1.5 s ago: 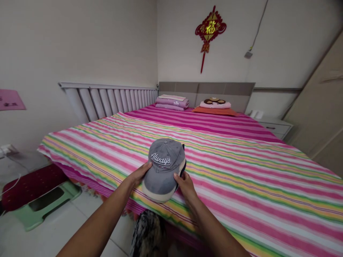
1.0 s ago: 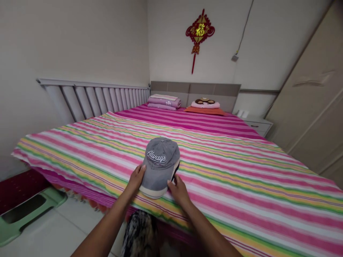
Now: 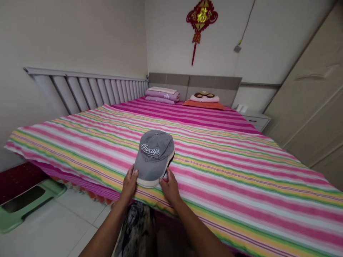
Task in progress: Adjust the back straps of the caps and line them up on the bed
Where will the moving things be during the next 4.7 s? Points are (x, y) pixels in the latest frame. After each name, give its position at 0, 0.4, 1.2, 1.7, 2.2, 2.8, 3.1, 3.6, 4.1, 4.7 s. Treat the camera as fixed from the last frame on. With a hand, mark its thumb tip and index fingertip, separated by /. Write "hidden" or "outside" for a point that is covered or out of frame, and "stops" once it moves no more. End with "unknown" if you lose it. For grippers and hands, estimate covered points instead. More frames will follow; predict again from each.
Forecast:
gray "Always" baseball cap: (154, 154) (154, 153) (154, 153) (154, 153) (154, 153) (152, 145) (185, 172) (205, 203) (204, 206) (204, 216)
left hand: (136, 169)/(136, 164) (139, 188)/(134, 179) (176, 170)/(182, 196) (166, 171)/(167, 184) (140, 178)/(137, 178) (144, 164)/(141, 158) (165, 199)/(165, 184) (162, 186)/(175, 187) (169, 179)/(173, 173) (177, 180)/(179, 174)
right hand: (161, 180)/(164, 166) (162, 188)/(161, 178) (259, 188)/(238, 198) (202, 192)/(201, 200) (182, 202)/(184, 212) (181, 206)/(182, 217) (221, 187)/(200, 186) (248, 199)/(221, 193) (245, 196)/(228, 191) (243, 203)/(228, 193)

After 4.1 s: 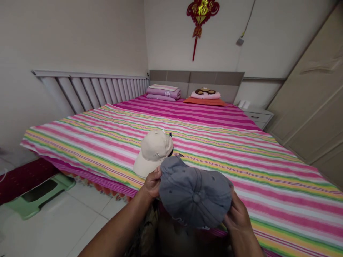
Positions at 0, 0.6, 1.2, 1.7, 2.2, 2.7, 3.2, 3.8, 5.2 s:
gray "Always" baseball cap: (196, 193) (195, 201) (189, 225) (188, 231) (183, 229) (181, 229) (177, 230) (177, 231) (183, 225)
left hand: (164, 171)/(169, 166) (171, 172)/(174, 166) (182, 174)/(185, 171) (191, 185)/(192, 184) (193, 190)/(193, 178) (185, 181)/(187, 176) (179, 174)/(186, 174) (185, 187)/(186, 180) (186, 189)/(188, 184)
right hand: (230, 185)/(217, 181) (227, 190)/(217, 183) (245, 212)/(235, 210) (209, 185)/(204, 191) (193, 179)/(196, 187) (201, 176)/(194, 185) (191, 180)/(189, 191) (190, 181)/(191, 193) (187, 184)/(186, 185)

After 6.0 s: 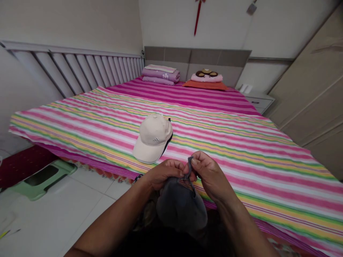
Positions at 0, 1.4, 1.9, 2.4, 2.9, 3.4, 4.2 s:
left hand: (184, 177)/(184, 174) (185, 177)/(184, 174) (189, 175)/(185, 174) (190, 175)/(188, 175) (190, 175)/(188, 176) (190, 174)/(189, 175) (190, 169)/(188, 171)
right hand: (192, 159)/(192, 163) (198, 156)/(199, 163) (194, 168)/(197, 170) (191, 169)/(197, 173) (197, 173)/(195, 177) (196, 170)/(197, 166) (194, 174)/(195, 171)

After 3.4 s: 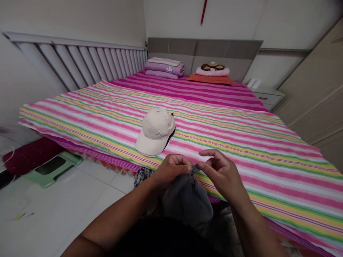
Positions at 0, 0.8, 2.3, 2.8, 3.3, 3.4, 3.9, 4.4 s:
gray "Always" baseball cap: (186, 201) (186, 201) (185, 201) (180, 197) (193, 209) (193, 208) (201, 203) (203, 204)
left hand: (192, 168)/(191, 168) (193, 162)/(190, 164) (193, 165)/(192, 168) (191, 160)/(189, 164) (197, 170)/(196, 168) (197, 169)/(193, 167) (201, 171)/(193, 170) (202, 169)/(198, 170)
right hand: (199, 164)/(200, 160) (196, 167)/(197, 165) (197, 176)/(193, 177) (205, 178)/(199, 181) (202, 177)/(201, 179) (199, 179)/(197, 169) (202, 172)/(200, 162) (202, 174)/(200, 162)

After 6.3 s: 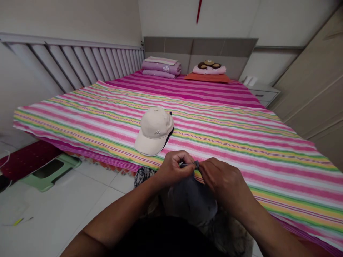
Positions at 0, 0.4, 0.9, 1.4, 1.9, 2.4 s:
left hand: (197, 166)/(190, 168) (197, 164)/(190, 165) (198, 165)/(190, 165) (196, 166)/(190, 167) (190, 169)/(185, 167) (201, 176)/(200, 165)
right hand: (202, 168)/(202, 176) (208, 166)/(205, 167) (212, 168)/(210, 168) (196, 173)/(195, 165) (198, 174)/(196, 167) (204, 168)/(206, 166)

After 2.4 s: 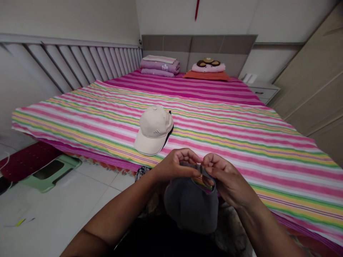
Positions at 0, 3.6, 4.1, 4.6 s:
gray "Always" baseball cap: (191, 204) hidden (213, 182) (210, 182)

